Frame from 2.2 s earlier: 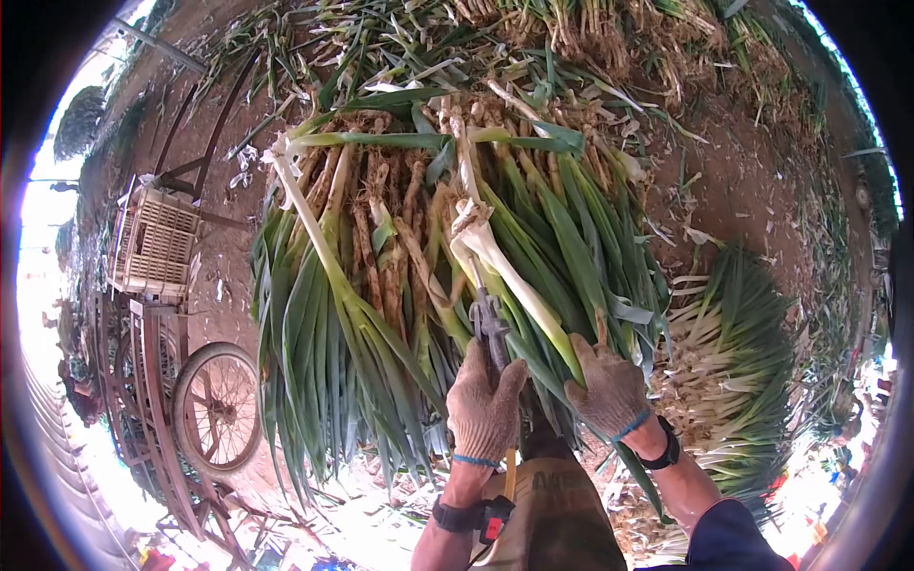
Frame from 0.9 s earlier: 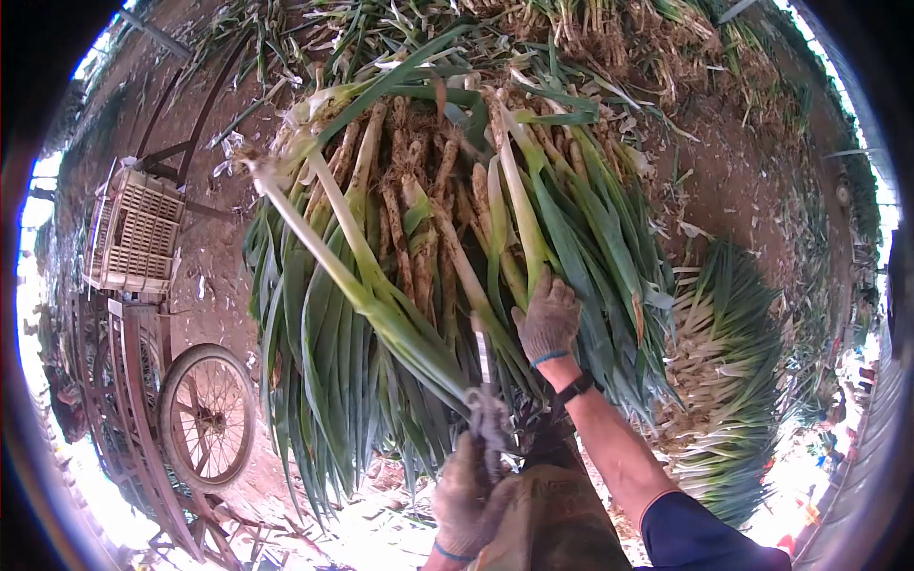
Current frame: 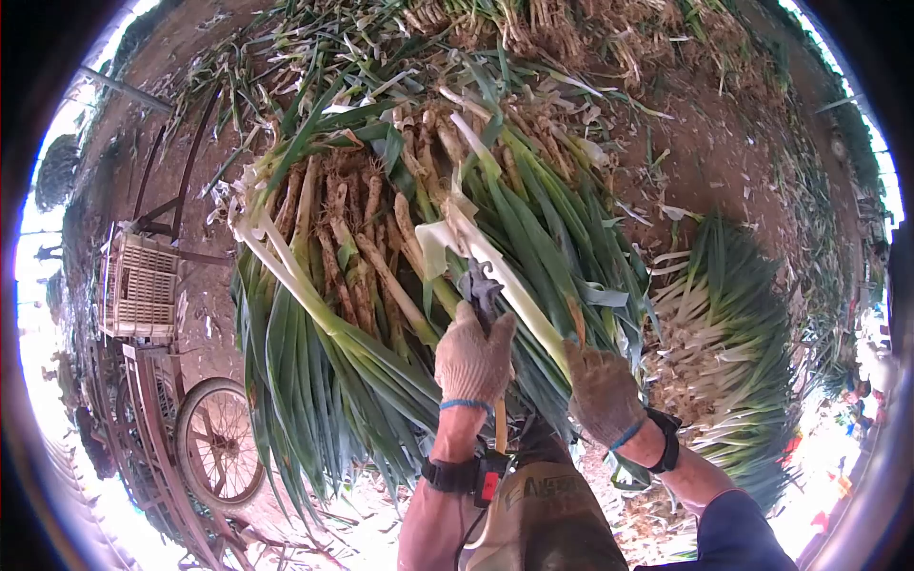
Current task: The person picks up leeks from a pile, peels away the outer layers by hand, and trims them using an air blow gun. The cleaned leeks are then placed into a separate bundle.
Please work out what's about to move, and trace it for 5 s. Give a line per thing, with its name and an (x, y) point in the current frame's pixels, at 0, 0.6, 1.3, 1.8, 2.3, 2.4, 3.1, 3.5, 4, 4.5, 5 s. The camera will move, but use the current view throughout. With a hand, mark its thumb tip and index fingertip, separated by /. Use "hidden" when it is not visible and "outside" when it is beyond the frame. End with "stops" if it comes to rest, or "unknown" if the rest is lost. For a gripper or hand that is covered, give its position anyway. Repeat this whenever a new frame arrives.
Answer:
air blow gun: (478, 290) (459, 265) (268, 427) (307, 409) (433, 446) (459, 454) (402, 303) (412, 351) (386, 367) (228, 413) (307, 428)
thick leek with trailing leaf: (554, 343) (551, 327) (300, 374) (314, 375) stops
curved white leek: hidden hidden (321, 349) (424, 327) (464, 314) (487, 345) (487, 334) (487, 336) (632, 343) (316, 319) (330, 331)
leek with ragged white end: hidden hidden hidden hidden hidden hidden hidden (505, 312) (680, 302) (316, 299) (263, 167)
left hand: (503, 317)/(478, 323) (480, 286)/(477, 298) (300, 455)/(275, 424) (339, 459)/(308, 424) (450, 502)/(413, 459) (474, 510)/(435, 467) (423, 335)/(420, 334) (435, 398)/(398, 369) (397, 405)/(368, 371) (249, 444)/(225, 413) (333, 483)/(298, 441)
right hand: (583, 381)/(572, 343) (584, 385)/(576, 327) (317, 435)/(287, 360) (434, 357)/(440, 327) (479, 358)/(495, 313) (500, 383)/(508, 337) (503, 375)/(511, 344) (503, 397)/(512, 356) (648, 436)/(648, 325) (317, 359)/(323, 336) (246, 164)/(256, 157)

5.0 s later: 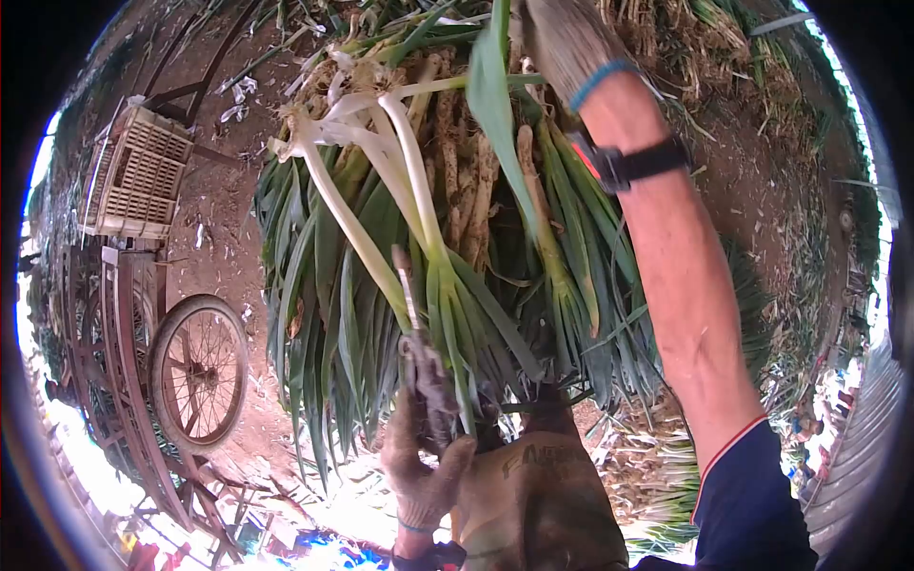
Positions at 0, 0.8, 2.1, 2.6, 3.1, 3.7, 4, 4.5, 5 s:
air blow gun: (427, 371) (570, 385) (596, 263) (441, 346) (430, 341) (433, 339) (486, 337) (559, 333) (625, 317)
thick white-stemmed leek: (553, 260) (585, 281) (650, 310) (486, 286) (382, 276) stops
leek with papery skin: hidden hidden hidden (628, 242) (524, 243) (613, 114) outside hidden hidden
leek with bright green neck: hidden hidden hidden hidden hidden hidden (560, 147) (581, 197) (601, 254)
left hand: (464, 444)/(407, 389) (585, 443)/(545, 400) (610, 305)/(592, 283) (487, 401)/(427, 347) (472, 389)/(411, 345) (471, 403)/(412, 360) (522, 399)/(465, 354) (588, 397)/(534, 353) (643, 361)/(617, 335)
right hand: (485, 12)/(485, 14) (596, 327)/(611, 282) (663, 356)/(654, 300) (563, 397)/(547, 265) (508, 267)/(546, 227) (608, 84)/(612, 73) (614, 28)/(620, 36) (588, 235)/(595, 218) (624, 292)/(630, 255)

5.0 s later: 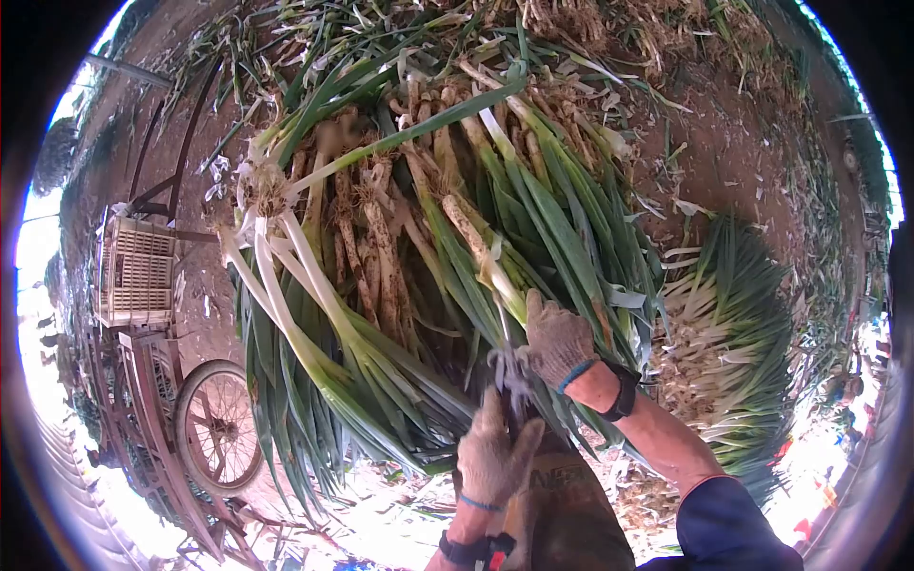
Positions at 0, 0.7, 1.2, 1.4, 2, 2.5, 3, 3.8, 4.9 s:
air blow gun: (511, 375) (518, 374) (488, 328) (518, 415) (282, 420) (420, 416) (500, 406) (528, 423) (283, 459)
leek with bright green neck: (511, 297) (543, 318) (545, 306) (530, 299) (284, 335) (284, 335) (284, 335) (284, 335) hidden
slender leek: hidden hidden hidden hidden (427, 231) (443, 244) (494, 316) (528, 306) (228, 245)
left hand: (535, 422)/(504, 396) (538, 427)/(504, 398) (516, 384)/(498, 361) (514, 472)/(483, 418) (334, 473)/(284, 433) (451, 478)/(397, 433) (516, 451)/(482, 418) (543, 478)/(507, 442) (330, 509)/(291, 470)
right hand: (533, 337)/(537, 295) (570, 354)/(573, 329) (558, 366)/(567, 305) (535, 384)/(537, 285) (391, 323)/(383, 282) (474, 290)/(473, 235) (524, 379)/(518, 327) (542, 366)/(532, 334) (235, 297)/(253, 289)

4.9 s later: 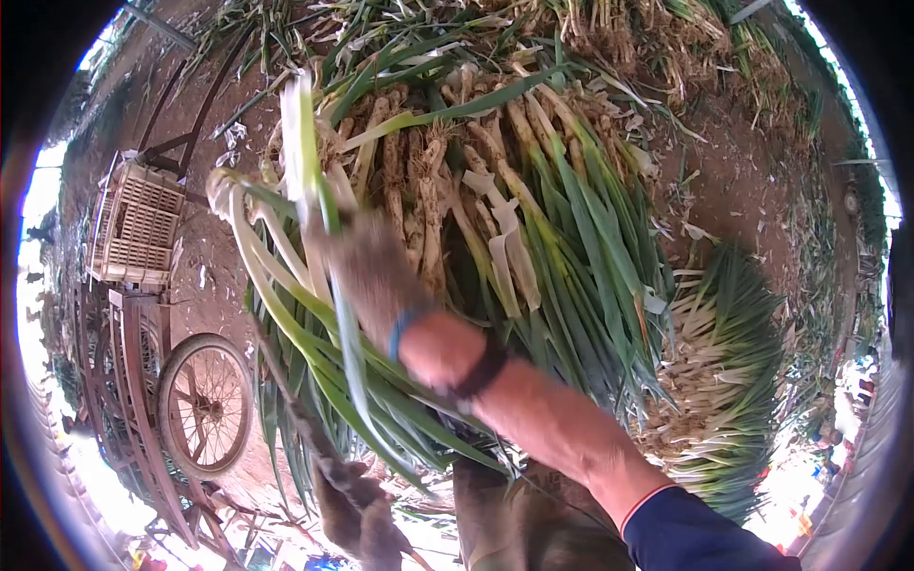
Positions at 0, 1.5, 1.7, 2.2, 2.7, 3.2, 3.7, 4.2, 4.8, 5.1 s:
air blow gun: (317, 443) (567, 327) (543, 274) (550, 412) (558, 292) (556, 364) (336, 432) (449, 421) (485, 390) (562, 405)
leek with peeling pale skin: hidden (573, 326) (572, 333) (634, 195) hidden hidden hidden hidden hidden hidden
long white leek: hidden hidden hidden hidden (560, 322) (602, 321) (331, 333) stops
broad-leaved leek: hidden hidden hidden hidden hidden hidden hidden (501, 236) (533, 259) (555, 298)
left hand: (376, 502)/(323, 457) (583, 367)/(562, 354) (561, 311)/(537, 302) (564, 460)/(527, 422) (570, 332)/(546, 316) (560, 414)/(537, 378) (396, 487)/(334, 439) (481, 481)/(427, 437) (512, 444)/(464, 406) (578, 454)/(534, 421)
right hand: (301, 235)/(314, 235) (582, 405)/(609, 347) (582, 391)/(601, 351) (673, 228)/(659, 245) (557, 356)/(576, 323) (585, 364)/(596, 331) (429, 326)/(479, 257) (525, 99)/(539, 110) (534, 311)/(554, 274) (562, 345)/(578, 309)

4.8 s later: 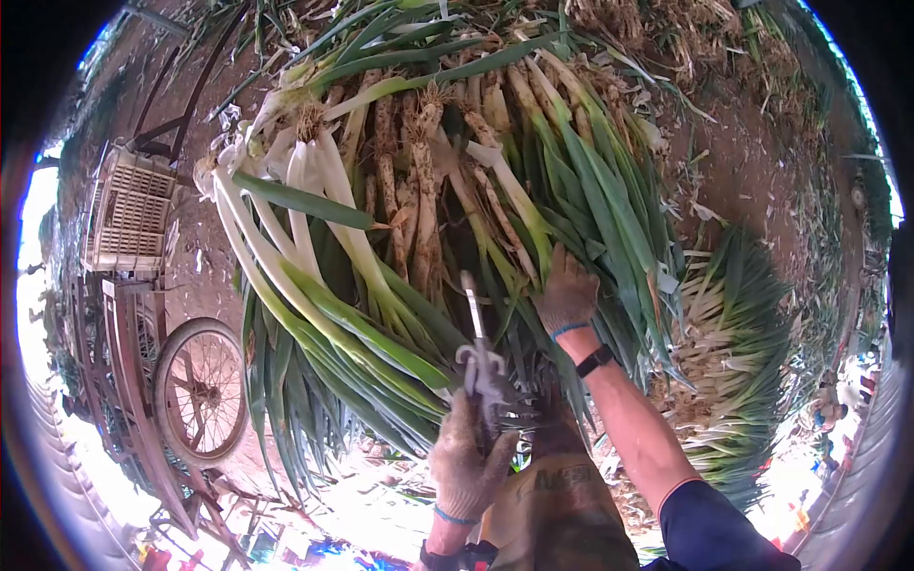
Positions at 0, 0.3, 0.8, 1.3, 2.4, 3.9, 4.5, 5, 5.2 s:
air blow gun: (483, 374) (568, 392) (556, 288) (562, 258) (399, 391) (551, 263) (333, 418) (485, 402) (500, 404)
broad-leaved leek: (537, 231) (561, 273) (590, 323) (610, 326) (306, 294) stops
thin leek: hidden hidden (531, 239) (531, 239) (527, 296) (608, 313) (366, 359) (369, 345) (369, 345)
left hand: (512, 435)/(459, 392) (585, 447)/(537, 409) (578, 336)/(544, 323) (580, 295)/(551, 285) (448, 463)/(387, 408) (568, 290)/(554, 279) (391, 475)/(357, 436) (510, 468)/(456, 413) (522, 467)/(472, 419)
right hand: (538, 288)/(560, 246) (568, 325)/(586, 285) (600, 386)/(616, 322) (616, 370)/(624, 312) (534, 335)/(543, 309) (618, 350)/(621, 320) (416, 422)/(409, 374) (498, 265)/(496, 230) (506, 276)/(507, 240)

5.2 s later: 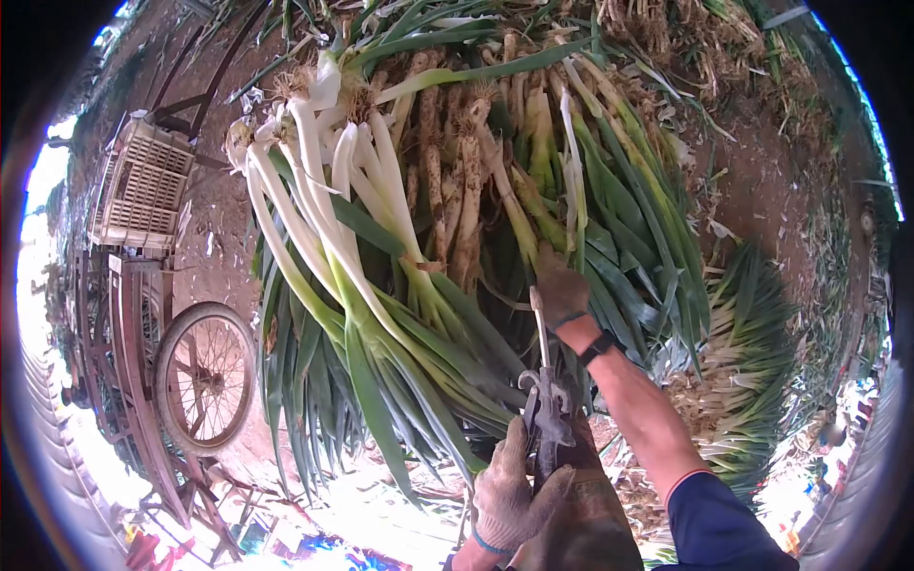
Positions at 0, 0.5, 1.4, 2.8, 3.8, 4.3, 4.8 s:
air blow gun: (547, 407) (622, 407) (566, 382) (498, 275) (596, 314) (583, 334) (344, 313)
slim pale leek: (526, 240) (617, 328) (611, 384) (409, 343) (409, 343) (409, 343) hidden
large dark-leaved leek: hidden (568, 222) (568, 222) (555, 212) (655, 332) (665, 326) (401, 233)
left hand: (566, 471)/(517, 422) (634, 458)/(595, 423) (587, 442)/(554, 395) (517, 345)/(475, 290) (619, 348)/(593, 338) (594, 369)/(573, 353) (472, 457)/(380, 365)
right hand: (544, 279)/(547, 244) (643, 376)/(648, 351) (646, 441)/(647, 398) (561, 253)/(570, 213) (638, 407)/(645, 339) (651, 407)/(650, 338) (395, 345)/(415, 250)

